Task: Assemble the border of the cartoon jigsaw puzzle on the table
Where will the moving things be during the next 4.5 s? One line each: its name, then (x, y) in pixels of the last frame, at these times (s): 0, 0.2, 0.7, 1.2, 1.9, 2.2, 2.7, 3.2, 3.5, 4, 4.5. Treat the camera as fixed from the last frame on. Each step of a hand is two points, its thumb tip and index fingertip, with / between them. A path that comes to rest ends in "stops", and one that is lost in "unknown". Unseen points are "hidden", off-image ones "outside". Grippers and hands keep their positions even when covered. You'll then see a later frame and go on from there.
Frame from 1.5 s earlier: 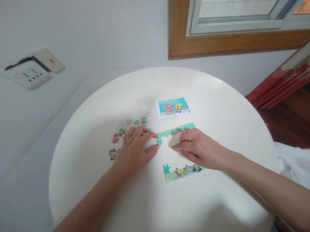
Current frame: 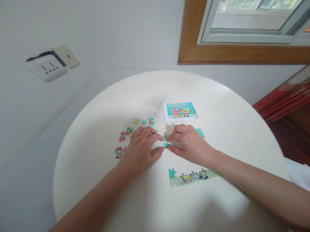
left hand: (159, 147)/(162, 140) (159, 147)/(161, 142) (160, 147)/(163, 142) (161, 145)/(162, 139) (156, 144)/(162, 142) (156, 144)/(162, 143) (157, 140)/(162, 133) (157, 138)/(162, 130) stops
right hand: (169, 147)/(168, 143) (169, 147)/(167, 144) (170, 146)/(166, 144) (170, 143)/(165, 143) (174, 145)/(168, 146) (174, 144)/(168, 144) (216, 145)/(210, 147) (212, 148)/(207, 148) (213, 147)/(208, 146) (211, 148)/(210, 146) (211, 148)/(211, 147)

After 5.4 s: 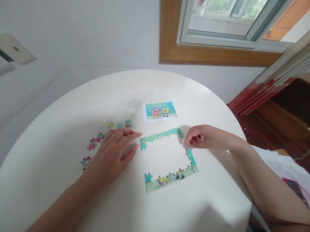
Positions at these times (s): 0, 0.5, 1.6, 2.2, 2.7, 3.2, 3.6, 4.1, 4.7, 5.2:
teal puzzle edge piece: (186, 146) (186, 141) (148, 157) (144, 154) stops
left hand: (134, 145)/(141, 135) (149, 145)/(160, 141) (144, 153)/(142, 159) (142, 149)/(137, 156) (139, 150)/(135, 153) (141, 153)/(136, 154) (142, 154)/(136, 155) (141, 151)/(135, 151) (139, 150)/(133, 151) (144, 191)/(147, 178)
right hand: (190, 147)/(186, 149) (186, 140)/(184, 140) (150, 161)/(151, 162) (166, 153)/(162, 156) (169, 148)/(163, 150) (152, 158)/(145, 147) (153, 154)/(147, 148) (153, 154)/(147, 148) (169, 140)/(160, 137) (197, 171)/(187, 151)

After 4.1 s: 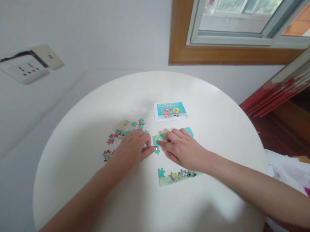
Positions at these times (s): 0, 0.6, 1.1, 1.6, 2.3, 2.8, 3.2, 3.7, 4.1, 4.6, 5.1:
joined puzzle border strip with cartoon feet: (182, 175) (182, 175) (183, 174) (178, 165) (178, 161) (178, 160) stops
left hand: (153, 147)/(147, 147) (152, 146)/(146, 146) (157, 184)/(160, 172) (154, 169)/(156, 160) (155, 165)/(153, 156) (159, 166)/(154, 158) (159, 165)/(155, 158) (159, 165)/(155, 158) (156, 169)/(150, 157) (161, 163)/(158, 158) (187, 145)/(188, 128)
right hand: (165, 151)/(159, 144) (182, 138)/(173, 134) (208, 170)/(198, 150) (201, 162)/(191, 144) (199, 158)/(194, 142) (200, 157)/(194, 142) (200, 156)/(194, 142) (200, 155)/(194, 140) (203, 155)/(196, 140) (202, 154)/(195, 140) (199, 156)/(196, 139)

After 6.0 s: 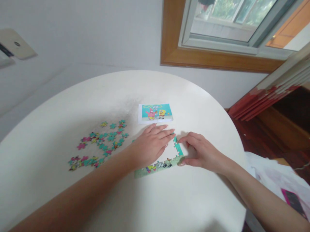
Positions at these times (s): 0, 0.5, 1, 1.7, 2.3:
left hand: (168, 144)/(176, 137) (168, 146)/(177, 138) (167, 143)/(176, 137) (164, 146)/(176, 145) (165, 150)/(175, 149)
right hand: (180, 164)/(178, 144) (179, 165)/(179, 144) (180, 165)/(178, 144) (183, 162)/(180, 145) (188, 151)/(178, 149)

